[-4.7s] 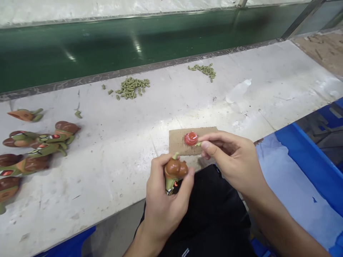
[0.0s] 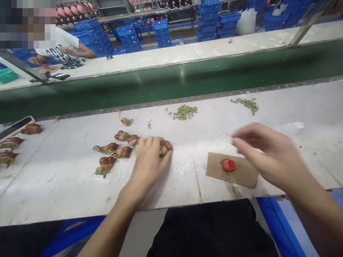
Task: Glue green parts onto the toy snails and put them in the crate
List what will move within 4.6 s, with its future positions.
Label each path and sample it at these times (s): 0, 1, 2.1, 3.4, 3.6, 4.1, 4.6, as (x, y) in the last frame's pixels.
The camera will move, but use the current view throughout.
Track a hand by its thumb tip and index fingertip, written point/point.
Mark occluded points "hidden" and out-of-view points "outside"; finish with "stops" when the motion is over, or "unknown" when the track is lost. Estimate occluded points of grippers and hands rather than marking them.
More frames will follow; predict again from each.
brown and green toy snail: (163, 148) (202, 212) (227, 192) (219, 186) (218, 185) (224, 182) (227, 183)
small green plastic part: hidden (211, 191) (235, 191) (234, 163) (235, 162) (235, 176) (232, 177)
left hand: (167, 149)/(166, 148) (212, 188)/(218, 196) (226, 192)/(231, 188) (225, 185)/(226, 180) (224, 184)/(224, 179) (227, 186)/(230, 180) (228, 190)/(232, 182)

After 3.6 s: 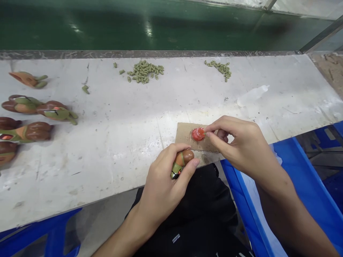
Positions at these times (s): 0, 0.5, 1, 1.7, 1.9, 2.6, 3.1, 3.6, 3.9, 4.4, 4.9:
brown and green toy snail: (182, 161) (185, 160) (188, 163) (187, 163) (180, 153) (182, 162) (174, 156) (188, 161) (188, 159) (191, 158) (187, 157)
small green plastic part: (205, 133) (204, 147) (200, 149) (196, 150) (186, 140) (189, 147) (176, 135) (191, 143) (190, 142) (192, 142) (189, 141)
small green plastic part: hidden hidden hidden hidden hidden hidden (206, 140) (211, 159) (208, 131) (204, 133) (210, 148)
left hand: (192, 158)/(192, 152) (195, 159)/(199, 152) (196, 163)/(200, 154) (193, 160)/(197, 154) (184, 147)/(185, 147) (190, 157)/(184, 152) (191, 150)/(182, 149) (204, 157)/(195, 154) (198, 158)/(193, 153) (199, 157)/(194, 153) (198, 157)/(199, 157)
right hand: (210, 132)/(203, 138) (203, 145)/(204, 145) (200, 147)/(201, 145) (202, 149)/(195, 148) (228, 102)/(215, 95) (212, 77)/(217, 77) (209, 136)/(200, 138) (212, 156)/(208, 156) (211, 131)/(205, 134) (209, 133)/(201, 136) (209, 145)/(209, 146)

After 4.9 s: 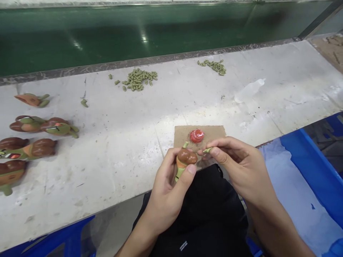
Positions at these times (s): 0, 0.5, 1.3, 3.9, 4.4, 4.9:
brown and green toy snail: (185, 161) (189, 164) (190, 166) (268, 134) hidden hidden
small green plastic part: (186, 145) (190, 151) (189, 156) hidden hidden hidden
small green plastic part: (207, 151) (204, 154) (201, 155) hidden hidden hidden
left hand: (196, 160)/(197, 160) (200, 166)/(200, 159) (198, 165)/(199, 158) unknown
right hand: (206, 147)/(206, 148) (205, 151)/(203, 152) (203, 153)/(202, 153) (273, 126)/(276, 128) (297, 133)/(300, 135) (236, 106)/(232, 101)

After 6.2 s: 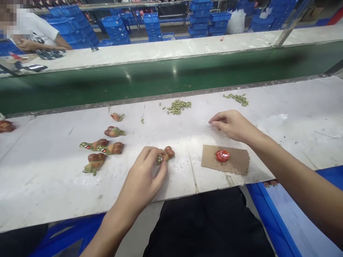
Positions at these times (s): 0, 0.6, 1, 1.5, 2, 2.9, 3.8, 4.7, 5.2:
brown and green toy snail: (166, 154) (192, 159) (222, 175) (220, 171) (217, 173) (216, 169) (220, 167) (216, 171) (214, 170)
small green plastic part: hidden (241, 154) (231, 150) (227, 151) (229, 152) (222, 164) (215, 161) (219, 165) (212, 161)
left hand: (161, 159)/(166, 159) (192, 161)/(189, 153) (224, 176)/(224, 171) (222, 172)/(223, 170) (219, 174)/(220, 170) (216, 173)/(220, 166) (210, 165)/(208, 164) (213, 169)/(213, 168) (211, 165)/(208, 164)
right hand: (211, 123)/(208, 126) (241, 152)/(239, 153) (234, 150)/(228, 153) (234, 151)/(226, 155) (233, 153)/(225, 154) (224, 165)/(223, 161) (239, 121)/(233, 109) (242, 117)/(231, 109) (240, 122)/(232, 123)

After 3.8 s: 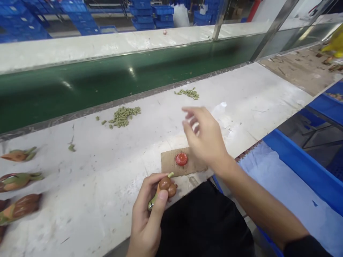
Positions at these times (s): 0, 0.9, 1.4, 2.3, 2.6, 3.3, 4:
brown and green toy snail: (165, 191) (165, 195) (163, 194) (159, 193) (160, 197) (169, 190) (164, 191)
small green plastic part: (171, 175) (174, 179) (166, 177) (156, 175) (157, 179) (166, 173) (161, 174)
small green plastic part: hidden hidden (191, 120) (181, 188) (181, 190) (181, 157) (182, 160)
left hand: (163, 184)/(166, 180) (165, 190)/(171, 184) (162, 186)/(165, 180) (179, 185)/(172, 188) (179, 186)/(171, 189) (177, 183)/(175, 185) (173, 184)/(171, 185)
right hand: (186, 123)/(178, 111) (196, 114)/(185, 107) (195, 119)/(189, 121) (184, 189)/(176, 188) (179, 190)/(177, 189) (187, 155)/(181, 162) (188, 158)/(182, 167)

